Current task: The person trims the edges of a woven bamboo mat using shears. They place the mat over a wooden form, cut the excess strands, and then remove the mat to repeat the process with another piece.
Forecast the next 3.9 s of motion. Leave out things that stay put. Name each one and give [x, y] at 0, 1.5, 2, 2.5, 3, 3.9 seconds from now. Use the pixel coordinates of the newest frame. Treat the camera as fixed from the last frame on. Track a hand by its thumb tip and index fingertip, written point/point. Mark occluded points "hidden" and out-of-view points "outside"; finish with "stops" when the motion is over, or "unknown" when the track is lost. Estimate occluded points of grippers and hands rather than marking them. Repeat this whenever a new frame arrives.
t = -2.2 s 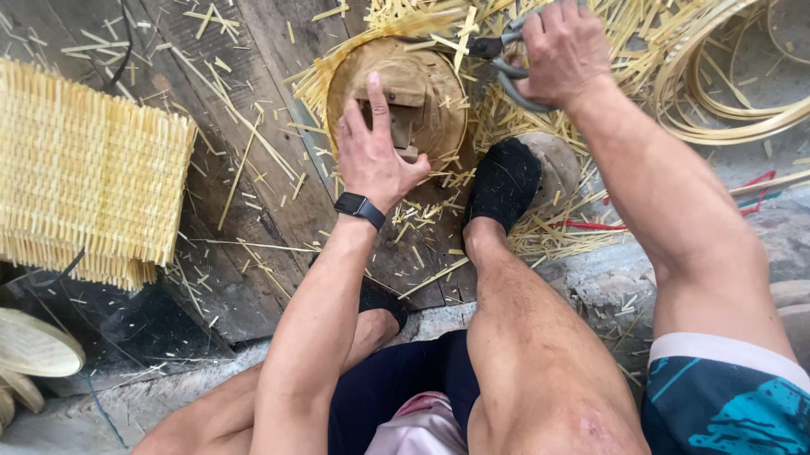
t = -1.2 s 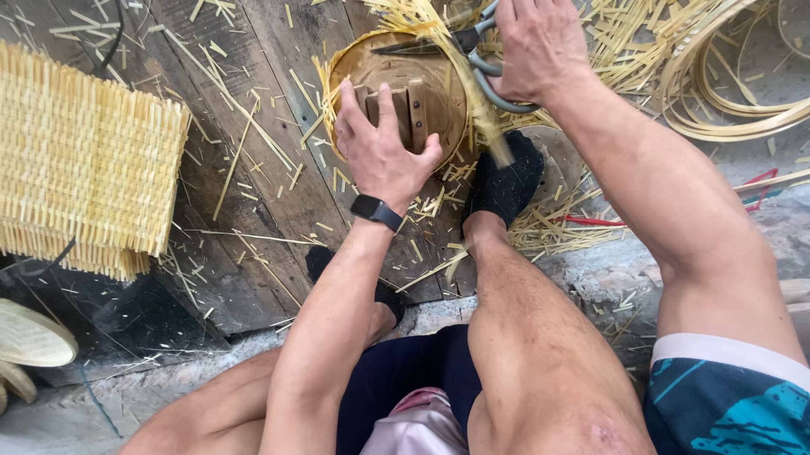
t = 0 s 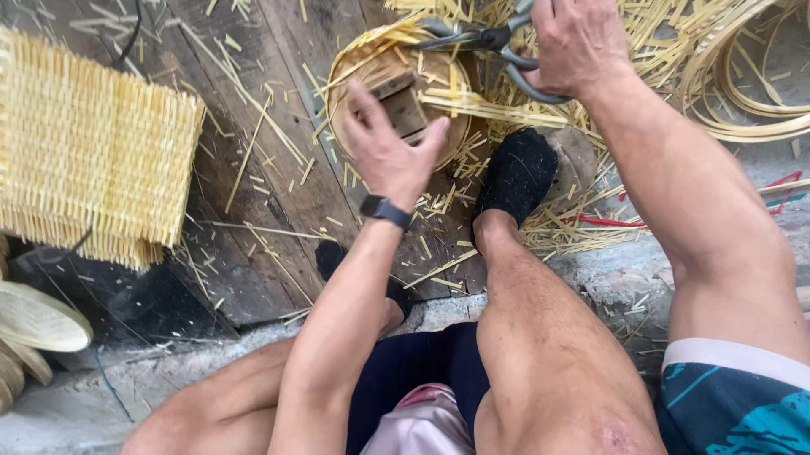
large metal shears: [491, 39] [517, 45] [595, 9] outside stops
round wooden form with handle: [400, 104] [408, 112] [412, 115] [411, 122] [433, 120] [437, 121]
round woven bamboo tray: [400, 99] [408, 107] [412, 109] [411, 116] [434, 113] [435, 119]
bunch of trimmed bamboo strands: [487, 109] [487, 109] [487, 109] [491, 57] hidden hidden
left hand: [441, 126]/[352, 71] [394, 160]/[442, 91] [395, 92]/[374, 34] [375, 71]/[374, 60] [411, 50]/[407, 40] [368, 132]/[365, 125]
right hand: [532, 47]/[553, 19] [520, 55]/[551, 25] [576, 8]/outside [532, 75]/[528, 78] [476, 70]/[481, 63] [490, 98]/[492, 90]

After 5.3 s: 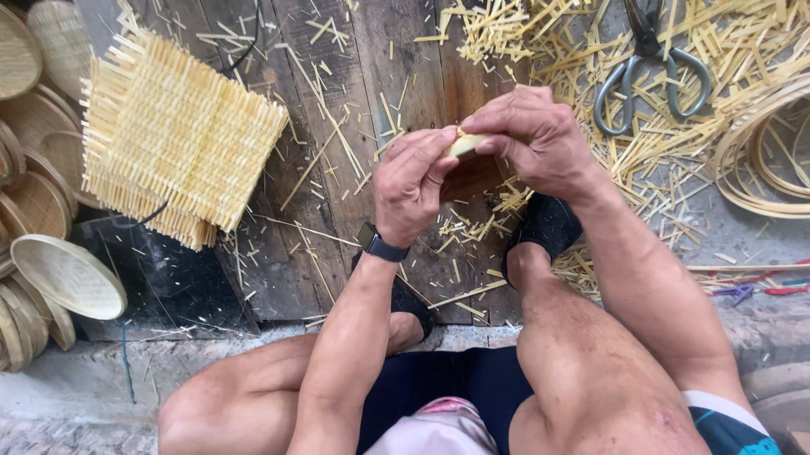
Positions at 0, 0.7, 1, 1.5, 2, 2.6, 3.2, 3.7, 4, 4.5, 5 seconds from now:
round wooden form with handle: [471, 164] [465, 116] [478, 134] [500, 134] [416, 127] [392, 130] [381, 145] stops
round woven bamboo tray: [466, 144] [430, 102] [387, 123] outside stops
square woven bamboo mat: [187, 129] [187, 129] [187, 129] [187, 129] [187, 129] [151, 103] [209, 105] [207, 108] [196, 115] [187, 111] [282, 60]
left hand: [456, 157]/[452, 131] [429, 136]/[424, 105] [349, 119]/[363, 124] [380, 77]/[390, 70] [385, 122]/[377, 112] [195, 122]/[204, 139] [216, 167]/[212, 173] [207, 175]/[206, 181] [176, 171]/[176, 177] [156, 169]/[161, 176] [189, 118]/[193, 120]
right hand: [474, 147]/[468, 128] [465, 147]/[505, 110] [514, 157]/[506, 114] [554, 161]/[547, 128] [502, 137]/[497, 121] [516, 134]/[509, 142] [527, 145]/[519, 149] [525, 144]/[517, 147] [531, 143]/[520, 145] [532, 148]/[521, 150] [569, 105]/[542, 108]

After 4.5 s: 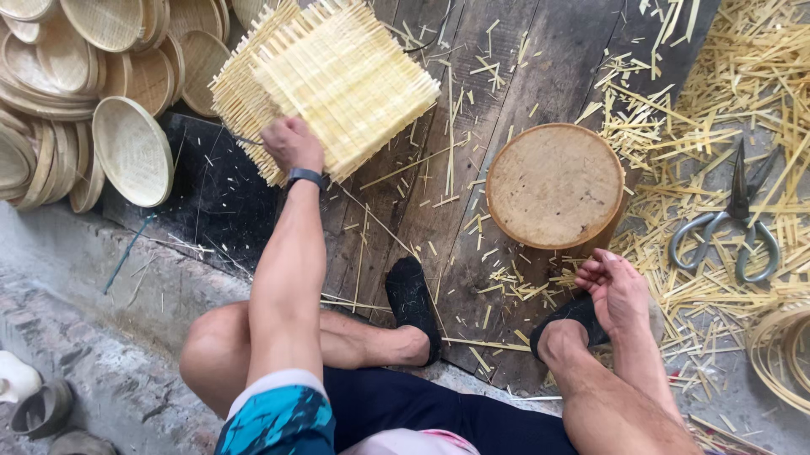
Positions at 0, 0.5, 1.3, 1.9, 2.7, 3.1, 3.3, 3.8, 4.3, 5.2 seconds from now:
square woven bamboo mat: [347, 88] [494, 94] [561, 199] [541, 186] [580, 184] stops
thin bamboo hoop: hidden hidden hidden outside outside [801, 362] [704, 398] [611, 393] [591, 247] [568, 184]
left hand: [291, 117]/[289, 124] [388, 96]/[388, 99] [494, 194]/[485, 179] [484, 185]/[474, 162] [491, 143]/[484, 124] [685, 232]/[719, 239] [646, 260]/[672, 275] [610, 184]/[593, 258] [509, 127]/[500, 181] [501, 159]/[499, 152]
right hand: [609, 254]/[597, 252] [667, 235]/[639, 227] [615, 231]/[624, 225] [807, 311]/outside outside outside [733, 338]/[785, 322] [581, 283]/[608, 287] [790, 214]/[723, 243] [641, 205]/[653, 199]

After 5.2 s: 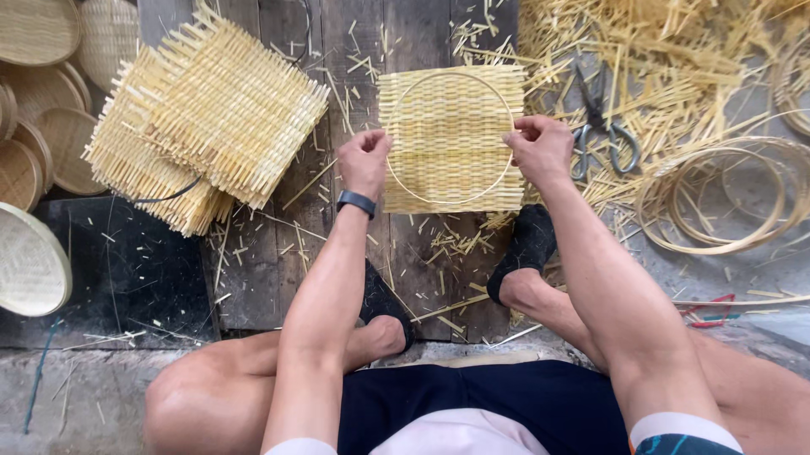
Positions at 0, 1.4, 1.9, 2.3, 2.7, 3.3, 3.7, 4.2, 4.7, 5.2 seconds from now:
square woven bamboo mat: [452, 139] [452, 139] [439, 105] [445, 107] [444, 105] [439, 125] [440, 132] [441, 135] [458, 140] [477, 156]
thin bamboo hoop: [449, 138] [449, 128] [444, 117] [447, 117] [444, 117] [443, 126] [440, 135] [444, 139] [459, 142] [476, 155]
left hand: [387, 136]/[383, 132] [394, 143]/[387, 142] [421, 77]/[414, 69] [432, 66]/[426, 74] [430, 69]/[425, 78] [438, 66]/[427, 82] [433, 74]/[410, 64] [387, 126]/[387, 132] [402, 130]/[401, 130] [478, 177]/[495, 170]
right hand: [508, 133]/[514, 127] [508, 126]/[512, 120] [433, 186]/[439, 122] [419, 170]/[409, 140] [420, 164]/[408, 138] [471, 64]/[475, 90] [439, 36]/[437, 54] [391, 97]/[416, 98] [459, 39]/[455, 43] [650, 158]/[657, 148]

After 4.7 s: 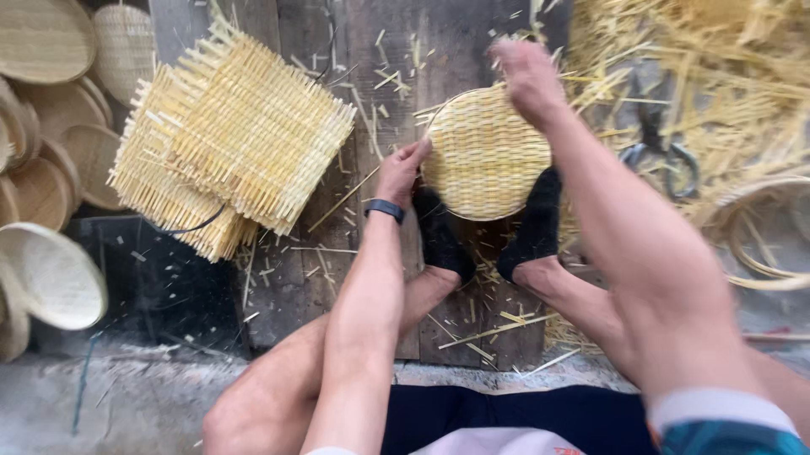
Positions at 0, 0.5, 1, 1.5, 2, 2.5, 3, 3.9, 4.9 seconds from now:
large metal shears: [656, 145] [656, 145] [656, 145] [656, 145] [633, 150] [626, 159] [626, 159] [661, 205] [615, 225]
round wooden form with handle: hidden [511, 166] [492, 195] [511, 187] [507, 181] [512, 182] [510, 183] [513, 177] [505, 177]
square woven bamboo mat: [487, 154] [507, 176] [492, 192] [510, 185] [506, 181] [509, 180] [507, 182] [512, 174] [501, 174]
thin bamboo hoop: [487, 154] [508, 178] [495, 195] [512, 188] [508, 182] [512, 182] [511, 183] [515, 175] [506, 177]
left hand: [428, 143]/[426, 140] [508, 201]/[528, 195] [412, 192]/[411, 181] [428, 175]/[422, 161] [526, 221]/[499, 153] [520, 223]/[503, 157] [517, 224]/[504, 158] [523, 213]/[507, 145] [539, 197]/[486, 154]
right hand: [494, 52]/[488, 52] [704, 193]/[713, 179] [479, 239]/[481, 163] [494, 218]/[490, 155] [612, 198]/[652, 172] [628, 254]/[635, 260] [592, 275]/[582, 286] [619, 235]/[619, 227] [582, 235]/[616, 229]

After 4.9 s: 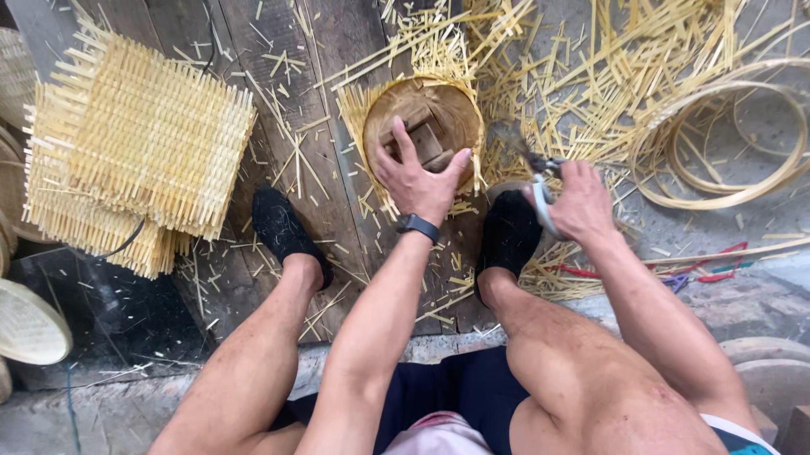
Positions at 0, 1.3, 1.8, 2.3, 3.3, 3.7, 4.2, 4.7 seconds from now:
large metal shears: [542, 174] [522, 103] [515, 110] [522, 110] [515, 107] [518, 111] [513, 113] [501, 106]
round wooden form with handle: [421, 136] [444, 136] [446, 143] [439, 146] [436, 148] [432, 148] [433, 152] [433, 155]
square woven bamboo mat: [418, 133] [440, 128] [445, 138] [438, 145] [435, 147] [431, 146] [432, 151] [431, 154]
thin bamboo hoop: [423, 136] [444, 136] [446, 143] [439, 146] [436, 148] [432, 148] [433, 152] [433, 155]
left hand: [465, 152]/[394, 115] [459, 181]/[447, 107] [482, 147]/[439, 106] [469, 172]/[460, 118] [449, 188]/[429, 111] [454, 182]/[411, 112] [445, 193]/[411, 113] [434, 196]/[440, 119]
right hand: [521, 183]/[559, 169] [540, 113]/[566, 99] [535, 126]/[560, 109] [537, 114]/[560, 107] [542, 111]/[563, 105] [537, 122]/[560, 111] [532, 118]/[560, 111] [516, 118]/[544, 97]

